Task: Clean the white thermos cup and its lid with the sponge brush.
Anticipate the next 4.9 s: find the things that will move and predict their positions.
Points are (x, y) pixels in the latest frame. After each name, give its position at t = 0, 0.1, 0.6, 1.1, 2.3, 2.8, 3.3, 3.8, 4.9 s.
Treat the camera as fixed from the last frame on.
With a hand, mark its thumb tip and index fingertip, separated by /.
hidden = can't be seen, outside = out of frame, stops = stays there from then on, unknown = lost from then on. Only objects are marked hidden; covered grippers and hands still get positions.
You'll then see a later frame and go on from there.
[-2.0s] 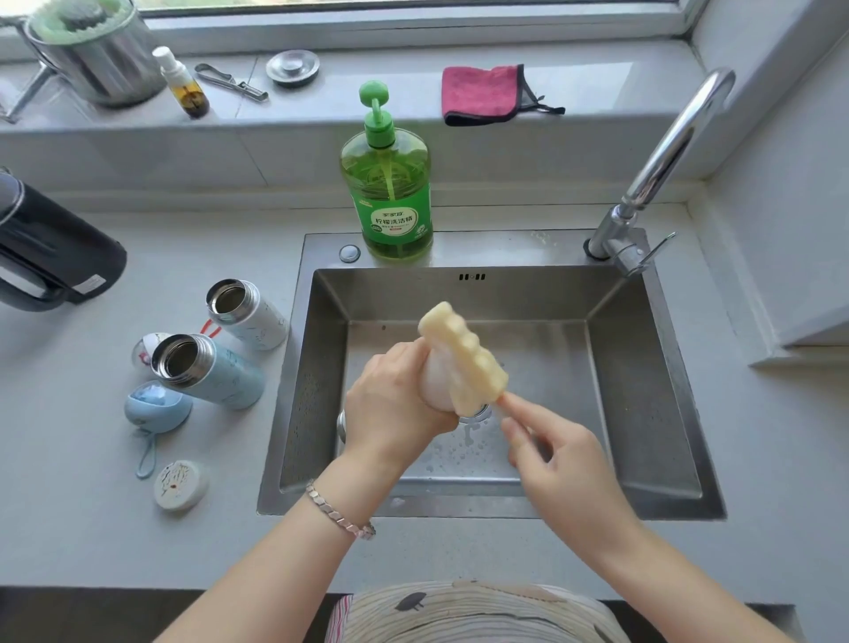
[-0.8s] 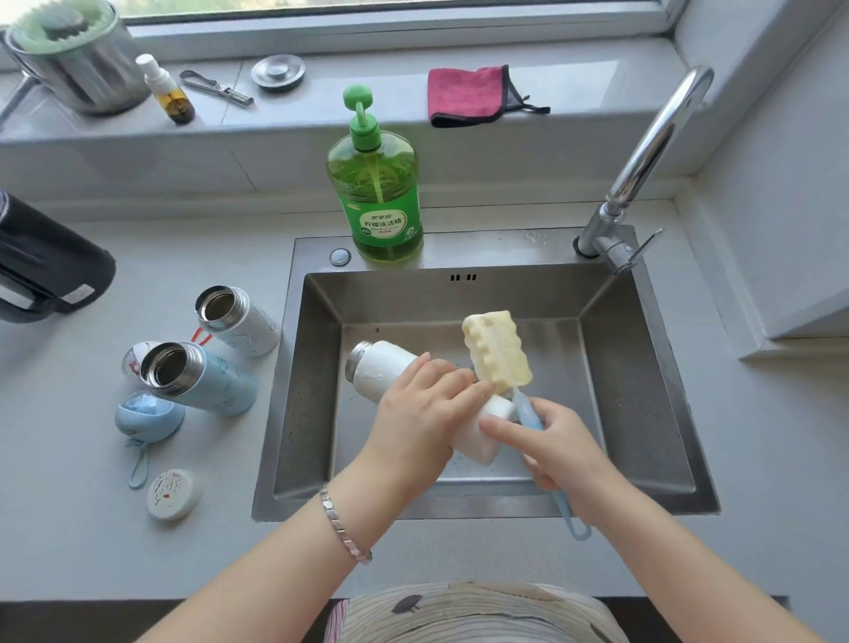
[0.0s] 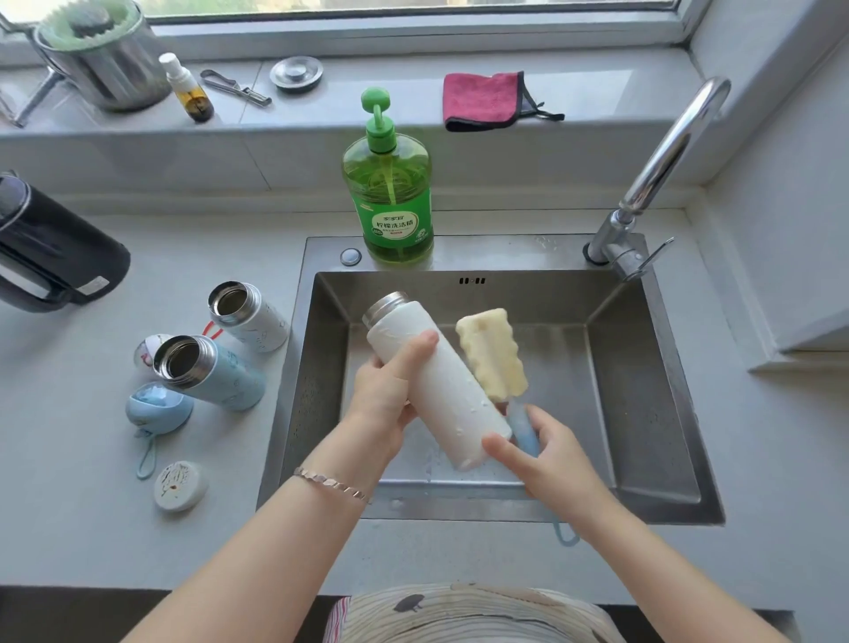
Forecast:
white thermos cup: (438, 382) (416, 394) (423, 381) (393, 398) (383, 356) (380, 381) (369, 397) (377, 424) (374, 440)
yellow sponge brush with blue handle: (511, 398) (524, 389) (502, 388) (514, 369) (488, 386) (480, 393) (509, 410) (501, 414) (492, 418)
left hand: (439, 337)/(427, 341) (447, 359)/(418, 345) (451, 404)/(425, 367) (421, 432)/(419, 363) (421, 379)/(388, 321) (425, 377)/(393, 345) (403, 425)/(406, 359) (416, 453)/(419, 385) (406, 473)/(411, 400)
right hand: (482, 425)/(492, 421) (527, 409)/(513, 392) (520, 411)/(502, 385) (525, 386)/(505, 367) (499, 408)/(475, 383) (489, 414)/(464, 394) (518, 407)/(534, 439) (502, 400)/(516, 415) (491, 407)/(524, 430)

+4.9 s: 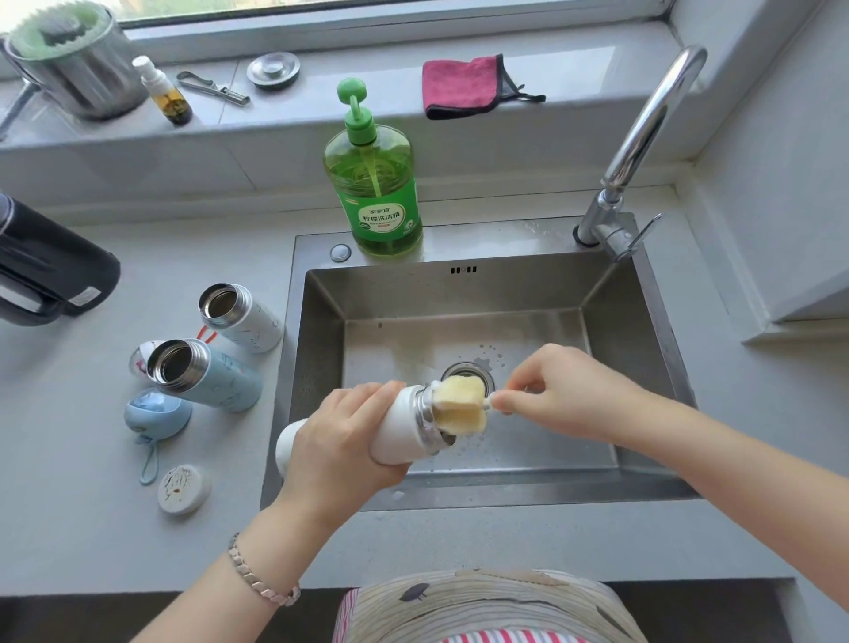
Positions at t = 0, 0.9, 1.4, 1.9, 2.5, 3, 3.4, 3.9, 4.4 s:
white thermos cup: (369, 432) (435, 437) (417, 428) (420, 431) (411, 416) (413, 414) (408, 420) (413, 424) (415, 430)
yellow sponge brush with blue handle: (484, 403) (460, 413) (453, 410) (448, 400) (456, 401) (453, 409) (446, 420) (465, 423) (482, 413)
left hand: (404, 463)/(404, 390) (456, 474)/(451, 403) (453, 464)/(440, 390) (447, 473)/(436, 394) (444, 433)/(411, 377) (438, 432)/(413, 377) (442, 429)/(412, 380) (441, 441)/(419, 385) (441, 459)/(426, 392)
right hand: (482, 392)/(516, 414) (451, 392)/(452, 406) (468, 388)/(453, 397) (474, 370)/(465, 371) (507, 360)/(487, 370) (503, 365)/(469, 391) (494, 346)/(460, 399) (511, 355)/(484, 408) (536, 331)/(516, 387)

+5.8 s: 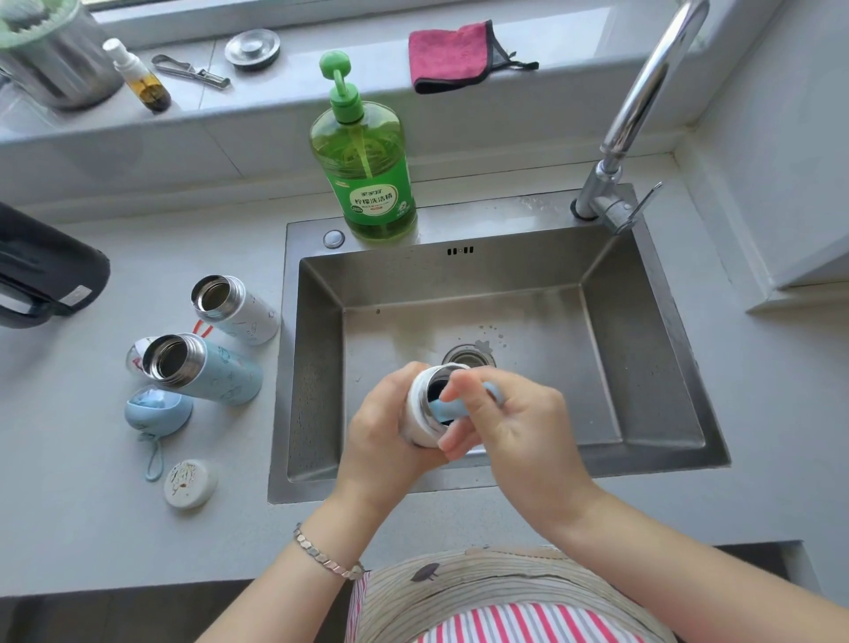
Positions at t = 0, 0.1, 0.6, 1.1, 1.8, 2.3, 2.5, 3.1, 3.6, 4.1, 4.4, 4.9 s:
white thermos cup: (424, 408) (423, 406) (428, 403) (396, 392) (371, 379) (360, 318) (360, 325) (354, 344) stops
yellow sponge brush with blue handle: (451, 408) (442, 404) (466, 377) (464, 377) (487, 332) (479, 324) (464, 320) (447, 333) (453, 377) (448, 380) (494, 370) (494, 394)
white round thermos lid: (190, 484) (190, 484) (190, 484) (190, 484) (190, 484) (190, 484) (190, 484) (190, 484) (196, 474) (345, 414) (408, 385) (421, 388)
left hand: (468, 436)/(443, 384) (468, 435)/(445, 379) (460, 419)/(436, 369) (433, 414)/(414, 351) (406, 398)/(386, 348) (378, 327)/(362, 305) (379, 330)/(362, 316) (349, 395)/(341, 371) (216, 469)/(177, 474) (373, 422)/(331, 400) (438, 399)/(406, 361) (453, 416)/(429, 360)
right hand: (446, 371)/(439, 407) (441, 374)/(434, 398) (504, 322)/(480, 359) (516, 322)/(490, 359) (590, 274)/(558, 301) (510, 329)/(508, 324) (493, 324)/(489, 318) (481, 363)/(468, 346) (495, 417)/(467, 410) (478, 408)/(465, 408) (526, 405)/(502, 380) (526, 426)/(501, 394)

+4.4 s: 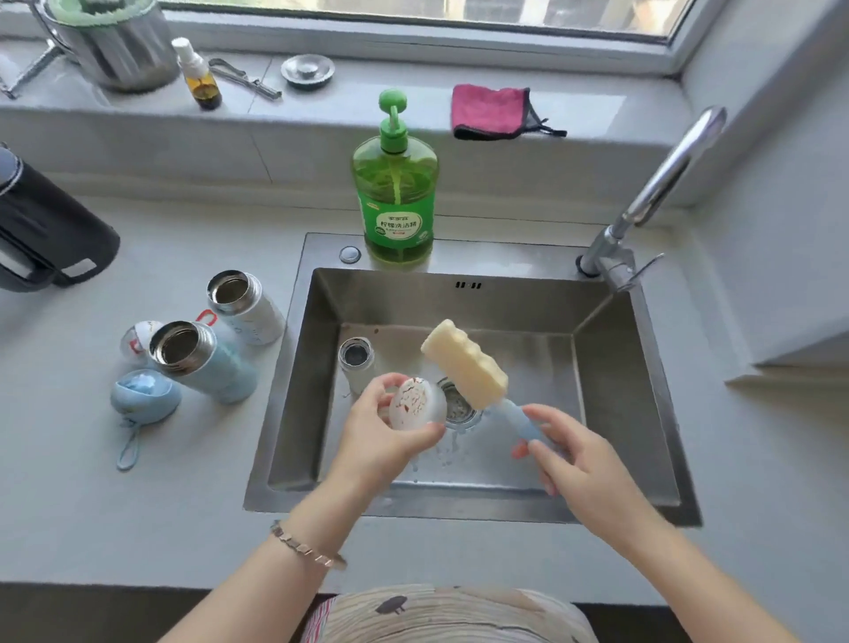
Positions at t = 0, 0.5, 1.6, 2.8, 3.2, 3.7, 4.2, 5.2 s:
yellow sponge brush with blue handle: (501, 402) (498, 425) (526, 405) (492, 415) (493, 419) (487, 419) (485, 420) (474, 440)
white round thermos lid: (417, 404) (431, 409) (431, 394) (421, 375) (421, 377) (409, 373) (407, 374) (395, 341)
left hand: (444, 423)/(417, 381) (457, 441)/(444, 383) (459, 426)/(430, 365) (443, 390)/(418, 378) (444, 389)/(431, 368) (431, 388)/(410, 355) (411, 375)/(402, 362) (406, 342)/(401, 345)
right hand: (527, 439)/(509, 412) (525, 460)/(504, 425) (547, 444)/(527, 405) (505, 456)/(497, 414) (506, 452)/(499, 416) (496, 454)/(485, 414) (494, 456)/(484, 418) (493, 480)/(477, 435)

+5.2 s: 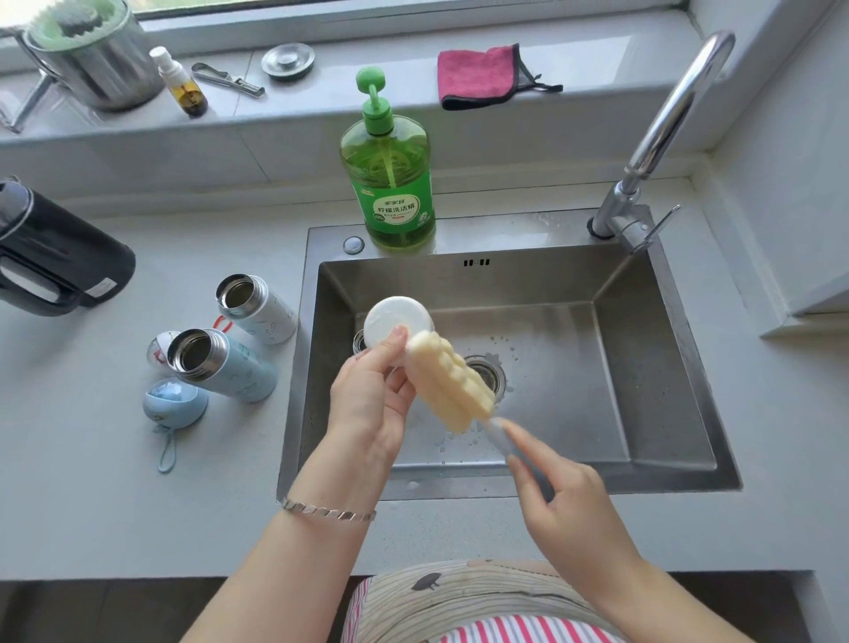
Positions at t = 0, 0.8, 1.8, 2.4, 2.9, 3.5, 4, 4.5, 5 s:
yellow sponge brush with blue handle: (486, 420) (548, 394) (501, 444) (508, 421) (513, 405) (511, 430) (493, 416) (499, 397) (486, 335)
white round thermos lid: (398, 327) (415, 385) (426, 386) (427, 397) (426, 400) (407, 378) (418, 398) (410, 378) (354, 333)
left hand: (408, 328)/(405, 331) (416, 365)/(433, 356) (454, 433)/(426, 361) (462, 436)/(438, 368) (454, 438)/(427, 368) (442, 416)/(408, 351) (458, 432)/(427, 370) (437, 413)/(406, 353) (371, 346)/(346, 311)
right hand: (508, 458)/(487, 414) (563, 436)/(548, 396) (539, 478)/(512, 426) (541, 456)/(511, 425) (548, 430)/(518, 401) (544, 474)/(514, 435) (527, 456)/(496, 424) (525, 422)/(498, 392) (506, 351)/(487, 331)

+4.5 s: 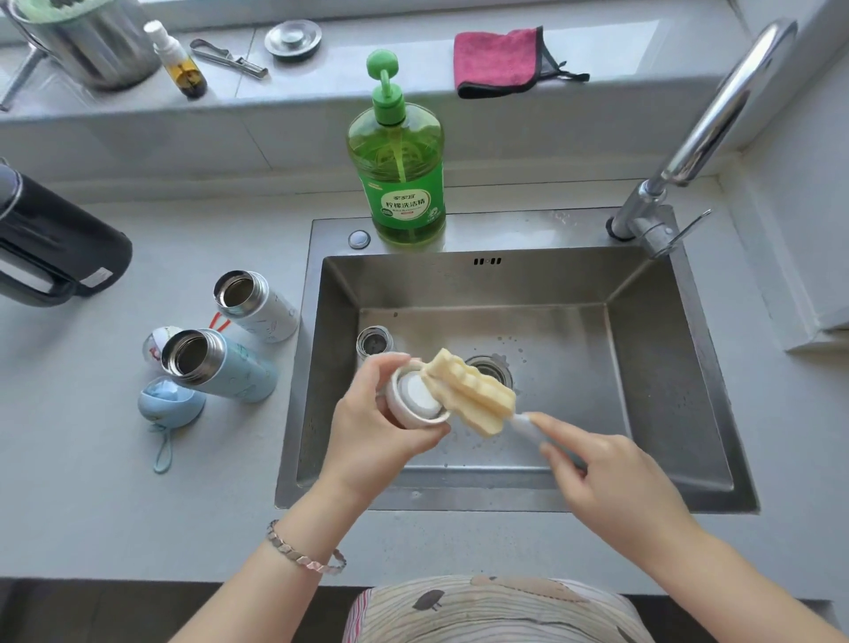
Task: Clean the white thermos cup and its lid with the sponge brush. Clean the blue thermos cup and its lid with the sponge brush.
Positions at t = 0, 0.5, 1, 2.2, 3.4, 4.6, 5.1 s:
yellow sponge brush with blue handle: (512, 418) (498, 346) (474, 341) (543, 401) (534, 391) (495, 431) (530, 407)
white round thermos lid: (418, 395) (359, 336) (374, 339) (373, 350) stops
blue thermos cup: (223, 366) (223, 366) (223, 366) (434, 400) (444, 385) (469, 356) (461, 367)
left hand: (446, 431)/(414, 368) (376, 349)/(350, 310) (385, 359)/(361, 318) (379, 411)/(395, 419) (411, 383)/(430, 388) (408, 367)/(427, 381) (405, 369)/(425, 382)
right hand: (540, 446)/(511, 412) (519, 364)/(500, 341) (493, 355)/(478, 339) (564, 437)/(546, 404) (548, 425)/(541, 391) (519, 467)/(489, 425) (549, 442)/(530, 404)

